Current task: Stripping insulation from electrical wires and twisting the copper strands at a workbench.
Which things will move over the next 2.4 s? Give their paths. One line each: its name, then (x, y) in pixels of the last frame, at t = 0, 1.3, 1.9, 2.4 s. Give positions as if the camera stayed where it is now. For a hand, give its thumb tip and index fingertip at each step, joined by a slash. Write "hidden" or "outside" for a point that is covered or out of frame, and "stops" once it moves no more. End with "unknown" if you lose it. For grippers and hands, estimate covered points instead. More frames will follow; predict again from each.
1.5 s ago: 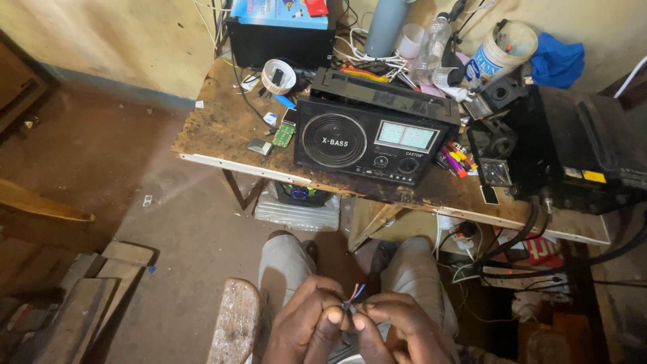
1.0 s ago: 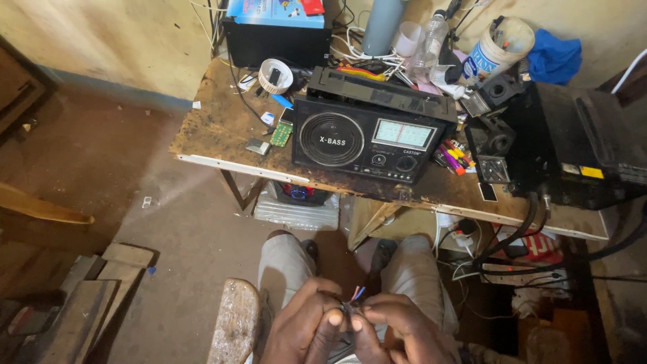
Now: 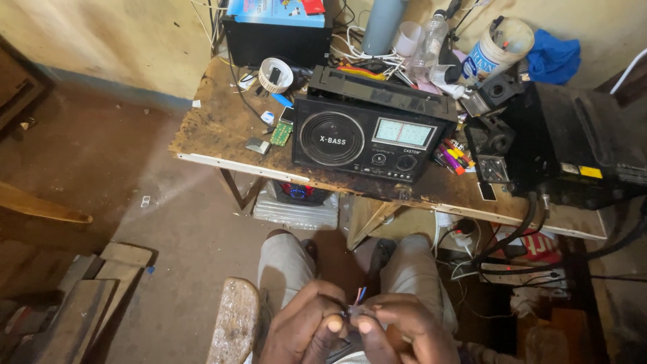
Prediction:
short black cable with red and blue wires: (357, 302) (303, 270) (344, 306) (346, 324)
razor blade: (356, 312) (369, 292) (359, 281) (360, 295)
left hand: (339, 320)/(343, 332) (312, 303)/(307, 315) (343, 330)/(325, 341) (350, 331)/(330, 344)
right hand: (367, 315)/(369, 312) (368, 301)/(386, 279) (355, 307)/(351, 297) (351, 302)/(354, 310)

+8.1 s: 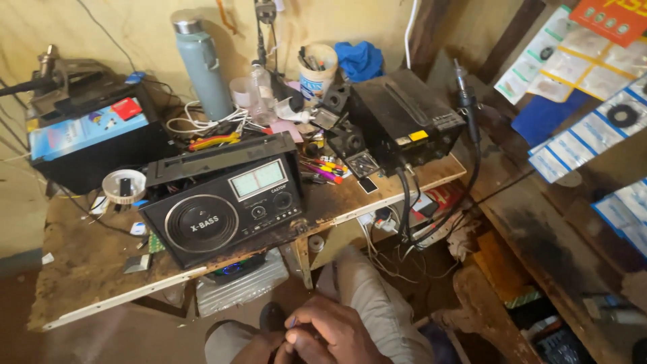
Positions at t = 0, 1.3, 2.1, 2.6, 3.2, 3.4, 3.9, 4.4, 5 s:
left hand: (283, 339)/(291, 340) (289, 339)/(294, 340) (300, 338)/(306, 355) (291, 341)/(300, 357) (291, 338)/(298, 333) (287, 340)/(295, 336) (290, 338)/(301, 338) (280, 340)/(290, 333) (283, 331)/(292, 336)
right hand: (293, 329)/(289, 325) (299, 325)/(299, 329) (307, 316)/(304, 322) (299, 331)/(299, 325) (318, 305)/(317, 307) (318, 304)/(313, 308) (312, 310)/(310, 319) (298, 321)/(305, 331) (310, 311)/(307, 320)

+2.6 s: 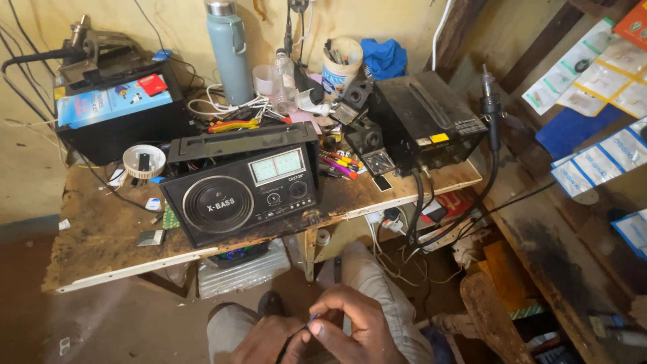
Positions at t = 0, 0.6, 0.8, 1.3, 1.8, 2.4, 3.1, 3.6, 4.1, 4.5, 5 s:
short black cable with red and blue wires: (308, 324) (311, 315) (311, 314) (312, 318) (311, 312) (310, 314) (308, 321) (302, 324) (301, 324) (295, 326) (304, 330)
left hand: (306, 325)/(311, 342) (304, 322)/(309, 319) (301, 323)/(307, 321) (304, 322)/(312, 324) (293, 324)/(302, 318) (297, 315)/(305, 321) (304, 331)/(306, 335) (301, 327)/(304, 333) (301, 323)/(303, 335) (295, 328)/(298, 338) (305, 327)/(311, 339)
right hand: (315, 316)/(313, 310) (331, 294)/(329, 296) (333, 293)/(325, 296) (327, 297)/(323, 307) (312, 307)/(317, 318) (324, 299)/(318, 307) (326, 306)/(310, 318) (312, 322)/(306, 326) (308, 322)/(307, 316) (304, 332)/(301, 329) (314, 330)/(304, 320)

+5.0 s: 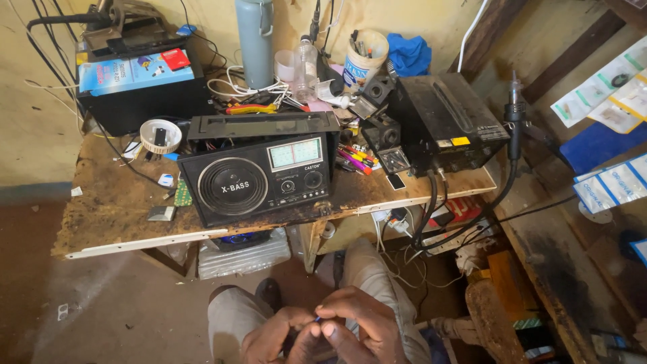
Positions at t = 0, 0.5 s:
right hand: (329, 321)/(317, 310) (327, 326)/(311, 323)

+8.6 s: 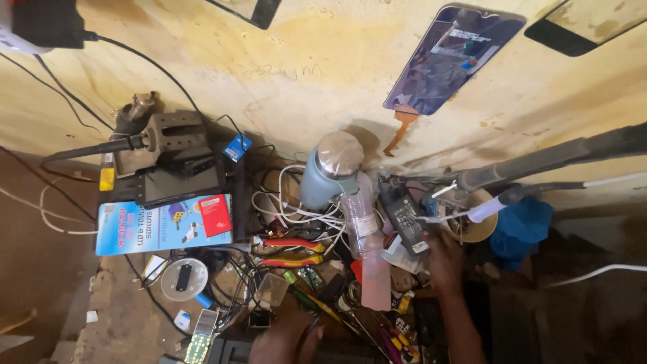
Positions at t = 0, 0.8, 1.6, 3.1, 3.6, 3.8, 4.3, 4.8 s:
short black cable with red and blue wires: (313, 324) outside outside hidden hidden hidden outside hidden
black power adapter brick: (404, 217) (431, 332) outside (408, 203) hidden hidden hidden hidden
bundle of long dark cords: (556, 162) (556, 162) (556, 162) (642, 23) outside outside outside outside
left hand: (320, 330)/(309, 335) outside outside/(410, 359) unknown
right hand: (427, 235)/(422, 237) (461, 339)/(443, 324) outside/(485, 361) (389, 216)/(408, 194) (390, 199)/(392, 191) (399, 224)/(394, 222) (447, 249)/(439, 234) (466, 262)/(456, 250)

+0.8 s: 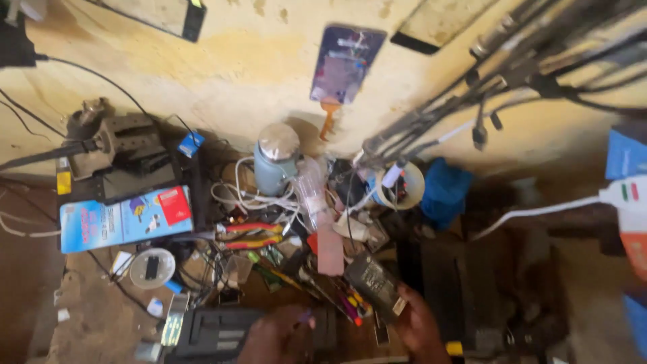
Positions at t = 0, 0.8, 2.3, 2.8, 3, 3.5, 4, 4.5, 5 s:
short black cable with red and blue wires: (303, 320) (343, 320) hidden hidden hidden (399, 351) hidden hidden hidden
black power adapter brick: (376, 286) (396, 316) (344, 179) hidden hidden hidden hidden (429, 274) (429, 274)
bundle of long dark cords: (485, 86) (485, 86) (501, 24) outside outside outside outside outside outside
left hand: (307, 320)/(311, 326) (348, 326)/(342, 296) unknown
right hand: (400, 288)/(386, 279) (418, 322)/(405, 294) (330, 192)/(347, 172) (325, 176)/(328, 170) (330, 194)/(327, 193) (371, 211)/(366, 200) (382, 218)/(375, 210) (486, 207)/(470, 202) unknown

